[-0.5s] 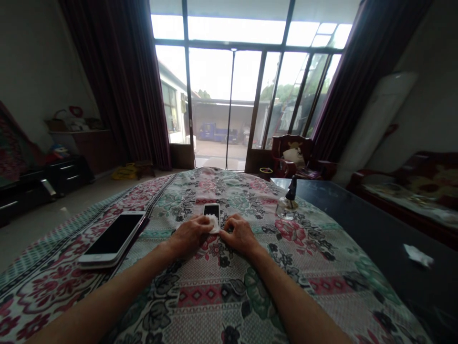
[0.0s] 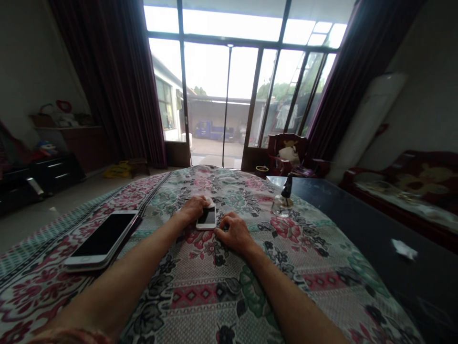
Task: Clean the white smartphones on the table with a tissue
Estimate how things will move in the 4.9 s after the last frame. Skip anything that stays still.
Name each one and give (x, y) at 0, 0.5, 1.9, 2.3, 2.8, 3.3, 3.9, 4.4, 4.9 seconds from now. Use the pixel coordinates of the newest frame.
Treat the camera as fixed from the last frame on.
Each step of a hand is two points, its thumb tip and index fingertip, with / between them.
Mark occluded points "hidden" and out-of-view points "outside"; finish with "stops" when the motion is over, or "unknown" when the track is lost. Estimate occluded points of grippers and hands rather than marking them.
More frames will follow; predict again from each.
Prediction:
white tissue: (208, 203) (212, 209) (216, 214) (213, 223) (205, 221) (197, 219) (202, 215) (203, 213) (209, 220)
left hand: (201, 208)/(209, 210) (205, 220)/(213, 220) (213, 223)/(219, 223) (208, 232)/(213, 232) (200, 230)/(205, 233) (192, 225)/(199, 230) (196, 222)/(204, 225) (195, 223)/(203, 224) (203, 229)/(208, 229)
right hand: (217, 229)/(220, 230) (218, 230)/(220, 230) (224, 228)/(221, 230) (226, 228)/(222, 227) (227, 227)/(222, 227) (229, 227)/(222, 227) (216, 229)/(217, 224) (198, 228)/(212, 216) (211, 235)/(216, 220)

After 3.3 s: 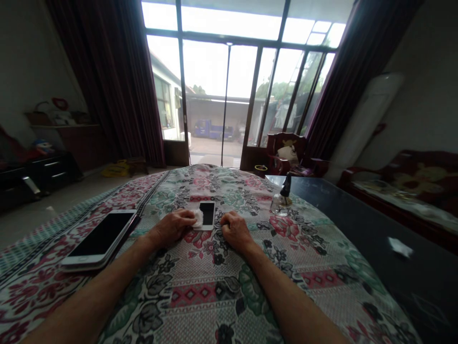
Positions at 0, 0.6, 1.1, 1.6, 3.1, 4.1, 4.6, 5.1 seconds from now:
small white smartphone: (205, 215) (207, 215) (206, 212) (210, 219) (211, 219) (213, 223) stops
white tissue: (197, 218) (201, 214) (202, 212) (209, 218) (209, 217) (201, 216) stops
left hand: (191, 224)/(198, 229) (195, 221)/(204, 224) (194, 222)/(203, 222) (203, 228)/(207, 228) (204, 229)/(208, 227) (192, 220)/(201, 222) (190, 226)/(196, 234) (196, 224)/(201, 229)
right hand: (228, 226)/(221, 226) (216, 227)/(216, 223) (198, 227)/(212, 215) (210, 234)/(216, 218) (208, 233)/(216, 216) (222, 236)/(218, 217) stops

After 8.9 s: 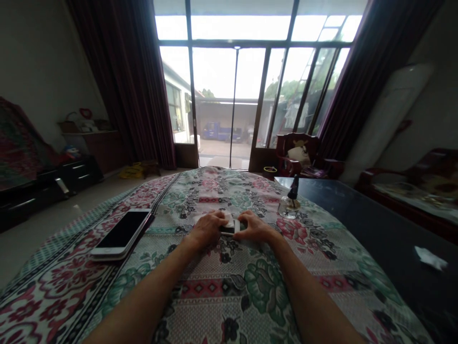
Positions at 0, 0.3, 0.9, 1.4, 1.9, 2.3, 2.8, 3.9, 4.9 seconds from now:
white tissue: (228, 219) (211, 216) (207, 215) (208, 215) (220, 218) (229, 221) (229, 220) (215, 215) (212, 211)
left hand: (221, 228)/(227, 229) (205, 219)/(210, 224) (204, 224)/(207, 225) (206, 220)/(210, 222) unknown

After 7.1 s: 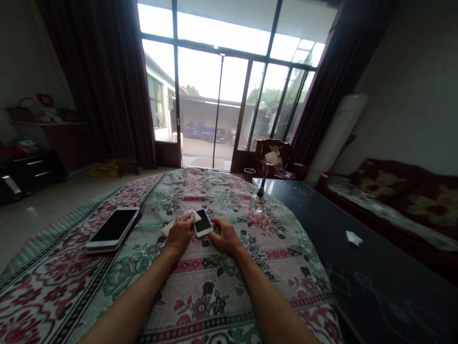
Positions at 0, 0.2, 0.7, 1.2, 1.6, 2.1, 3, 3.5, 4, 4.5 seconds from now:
white tissue: (192, 216) (194, 217) (194, 217) (196, 226) (201, 209) (205, 214) (206, 208) (197, 211) (196, 213) (194, 214)
left hand: (194, 226)/(196, 219) (193, 226)/(196, 219) (191, 227)/(196, 220) (190, 237)/(200, 231) (195, 215)/(201, 217) (200, 221)/(205, 222) (200, 212)/(205, 214) (194, 217)/(195, 219) (189, 214)/(190, 216) (191, 220)/(195, 222)
right hand: (211, 233)/(210, 223) (212, 232)/(211, 226) (210, 235)/(210, 229) (210, 235)/(211, 230) (210, 234)/(211, 230) (211, 235)/(210, 232) (213, 234)/(212, 234) (204, 240)/(211, 228) (207, 240)/(210, 223) (208, 238)/(212, 222)

